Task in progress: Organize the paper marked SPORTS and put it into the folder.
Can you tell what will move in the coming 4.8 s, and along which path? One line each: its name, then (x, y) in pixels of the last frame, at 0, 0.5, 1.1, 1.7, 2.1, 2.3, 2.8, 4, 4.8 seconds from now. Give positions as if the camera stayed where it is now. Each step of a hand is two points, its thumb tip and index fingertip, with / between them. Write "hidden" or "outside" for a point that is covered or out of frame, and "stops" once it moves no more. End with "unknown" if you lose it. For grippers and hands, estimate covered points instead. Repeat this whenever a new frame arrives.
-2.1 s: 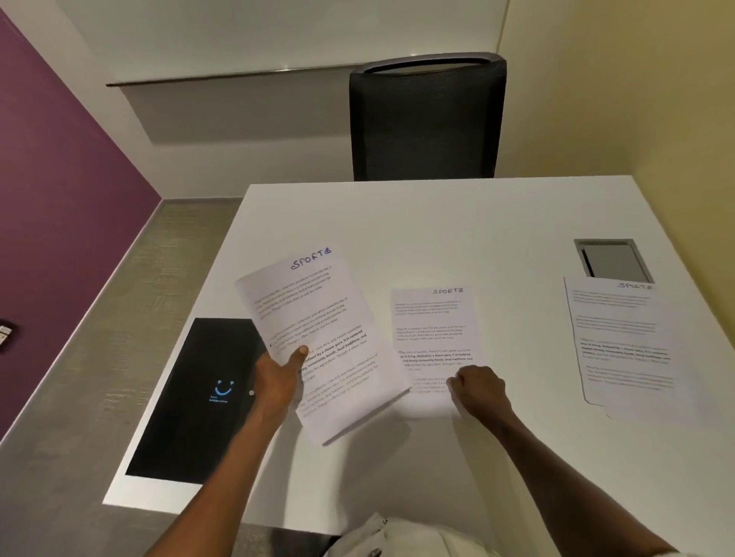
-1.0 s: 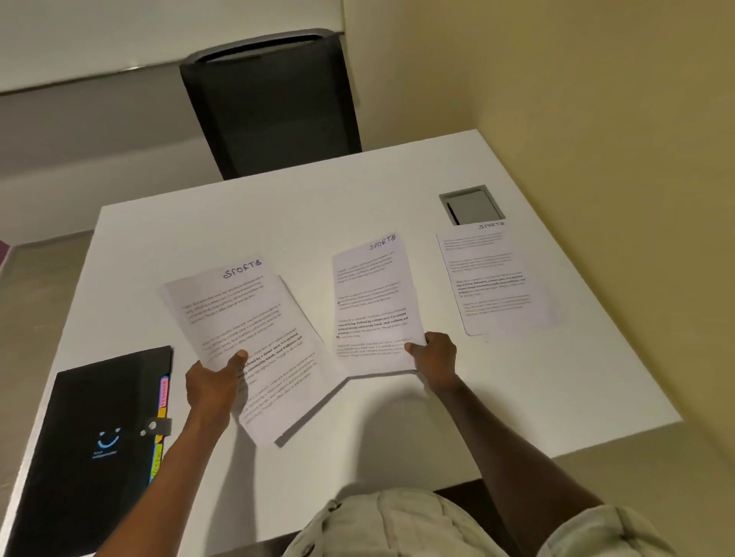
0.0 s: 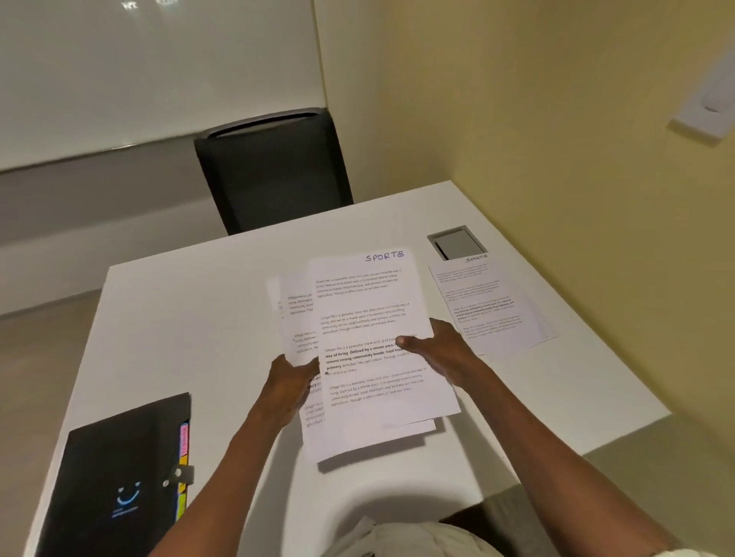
stack of SPORTS papers: (299, 350) (365, 324) (420, 333) (420, 307) (418, 316) (407, 315) (397, 305) (404, 306) (357, 339)
printed SPORTS sheet: (482, 306) (482, 306) (482, 306) (482, 306) (482, 306) (482, 306) (482, 306) (483, 308) (407, 285)
left hand: (330, 359)/(326, 356) (350, 328)/(344, 318) (406, 331)/(388, 321) (407, 309)/(386, 310) (411, 330)/(398, 330) (402, 322)/(389, 322) (391, 309)/(374, 310) (398, 310)/(381, 310) (349, 343)/(338, 342)
right hand: (393, 337)/(407, 324) (394, 332)/(401, 317) (436, 324)/(437, 305) (440, 299)/(443, 284) (443, 321)/(440, 307) (444, 319)/(443, 307) (522, 329)/(551, 323) (522, 334)/(541, 330) (477, 305)/(477, 301)

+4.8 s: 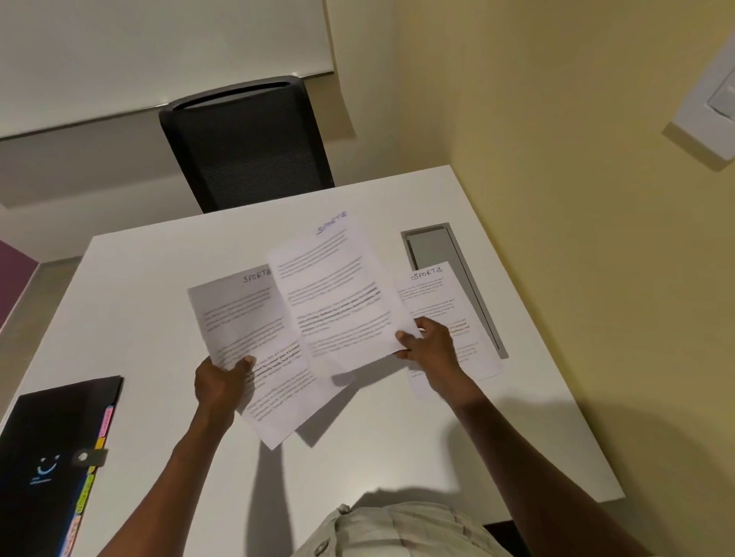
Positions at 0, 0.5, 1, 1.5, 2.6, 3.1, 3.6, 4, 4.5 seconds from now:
stack of SPORTS papers: (262, 354) (259, 362) (335, 362) (325, 338) (266, 351) (270, 373) (309, 301) (321, 338) (315, 329)
printed SPORTS sheet: (339, 296) (339, 348) hidden hidden hidden hidden hidden hidden hidden
printed SPORTS sheet: (446, 327) (446, 327) (446, 327) (446, 327) (341, 297) (334, 347) hidden hidden hidden
left hand: (250, 358)/(239, 355) (289, 356)/(285, 348) (309, 355)/(309, 351) (305, 335)/(304, 327) (267, 350)/(266, 348) (284, 338)/(300, 343) (286, 316)/(274, 304) (299, 332)/(284, 328) (294, 335)/(283, 330)
right hand: (399, 333)/(403, 328) (364, 340)/(376, 322) (370, 333)/(385, 326) (458, 356)/(501, 347) (392, 318)/(397, 311) (354, 330)/(360, 313) (346, 299)/(359, 278) (344, 322)/(353, 306) (341, 326)/(344, 308)

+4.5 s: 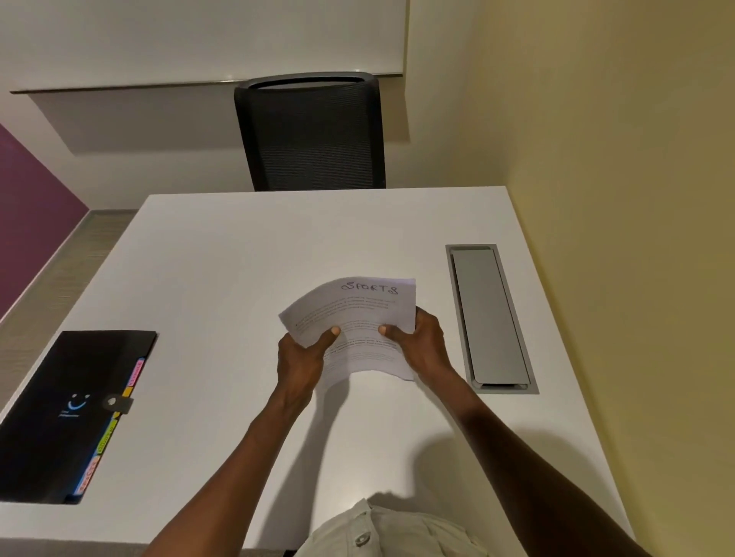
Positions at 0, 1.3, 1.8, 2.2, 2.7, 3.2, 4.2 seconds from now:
stack of SPORTS papers: (356, 327) (359, 352) (353, 348) (307, 335) (191, 368) (219, 382) (192, 375)
black expanding folder with smiley: (71, 412) (71, 412) (71, 412) (71, 412) (71, 412) (71, 412) (38, 403)
left hand: (335, 329)/(325, 321) (349, 365)/(331, 355) (347, 369)/(332, 362) (299, 358)/(292, 339) (153, 362)/(170, 366) (103, 441)/(65, 411) (67, 398)/(76, 359)
right hand: (382, 329)/(389, 312) (384, 368)/(388, 351) (382, 368)/(383, 353) (336, 338)/(349, 316) (212, 371)/(228, 349) (231, 389)/(253, 376) (203, 380)/(229, 360)

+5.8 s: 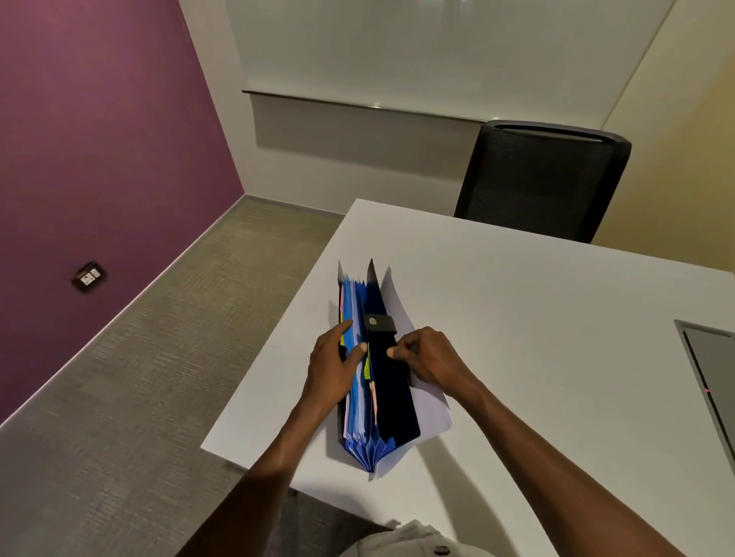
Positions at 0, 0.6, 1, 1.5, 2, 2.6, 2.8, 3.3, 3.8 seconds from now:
stack of SPORTS papers: (419, 385) (433, 392) (465, 387) (510, 359) (557, 331) (513, 341) (501, 348) (487, 353) (476, 347)
black expanding folder with smiley: (372, 370) (387, 371) (412, 370) (402, 363) (391, 359) (382, 359) (382, 357) (379, 353) (380, 349)
left hand: (361, 344)/(349, 319) (375, 359)/(366, 316) (383, 359)/(382, 360) (414, 358)/(406, 358) (411, 361)/(404, 355) (411, 361)/(401, 354) (412, 359)/(403, 352) (403, 354)/(396, 348) (401, 346)/(393, 341)
right hand: (388, 348)/(400, 362) (402, 349)/(412, 363) (442, 353)/(450, 370) (535, 377)/(523, 365) (569, 357)/(567, 340) (537, 357)/(541, 341) (528, 360)/(530, 345) (518, 357)/(517, 341) (510, 358)/(509, 327)

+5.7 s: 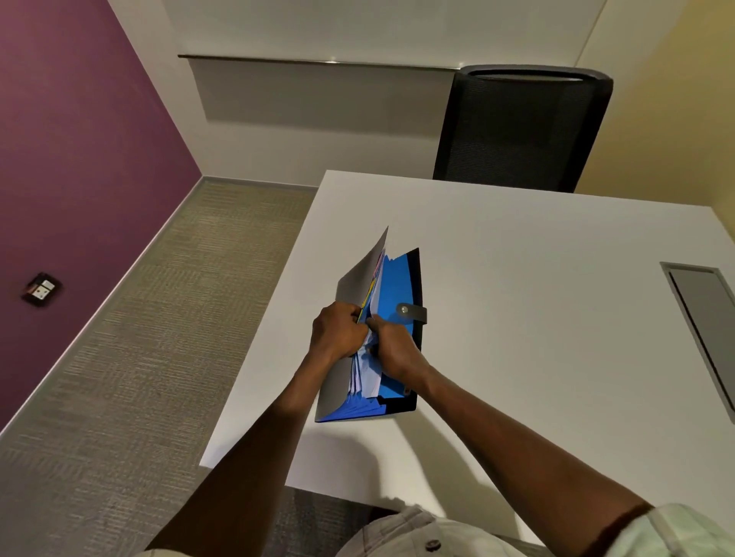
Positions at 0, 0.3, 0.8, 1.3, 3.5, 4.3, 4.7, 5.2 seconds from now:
stack of SPORTS papers: (370, 356) (391, 333) (391, 333) (496, 341) hidden hidden hidden hidden
black expanding folder with smiley: (370, 336) (383, 340) (431, 338) (469, 343) (475, 369) stops
left hand: (358, 330)/(360, 334) (372, 326)/(371, 327) (425, 327)/(420, 327) (494, 337)/(477, 346) (463, 411)/(467, 373) (457, 407)/(469, 371) (459, 404)/(468, 371) (429, 360)/(421, 352)
right hand: (373, 340)/(369, 335) (424, 312)/(430, 310) (453, 334)/(459, 299) (524, 315)/(526, 321) (505, 377)/(499, 378) (515, 385)/(515, 366) (509, 385)/(505, 374) (522, 370)/(539, 376)

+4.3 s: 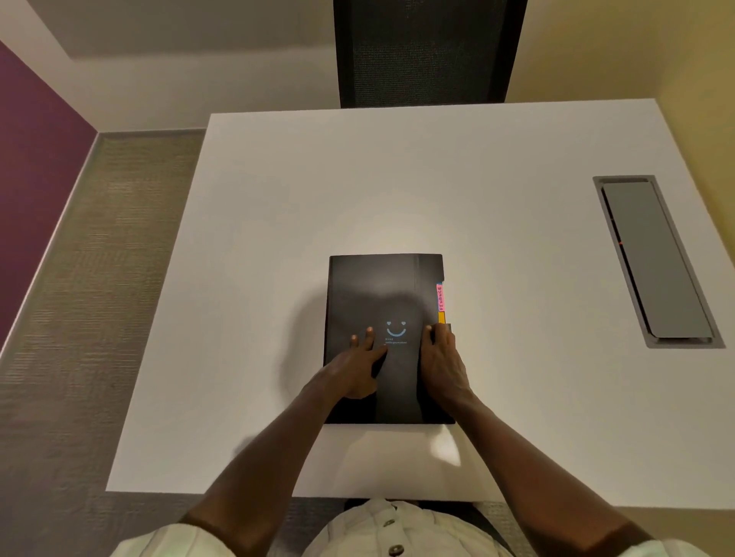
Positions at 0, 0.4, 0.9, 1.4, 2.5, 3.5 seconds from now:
black expanding folder with smiley: (387, 338) (387, 339) (386, 338) (380, 343) (205, 349) (205, 348)
left hand: (371, 382)/(384, 340) (371, 380)/(383, 340) (338, 338)/(332, 329) (316, 340)/(327, 336) (141, 350)/(143, 333) (146, 357)/(151, 339)
right hand: (430, 348)/(432, 327) (424, 349)/(422, 337) (439, 330)/(458, 331) (430, 351)/(435, 342) (273, 353)/(266, 352) (262, 359)/(271, 353)

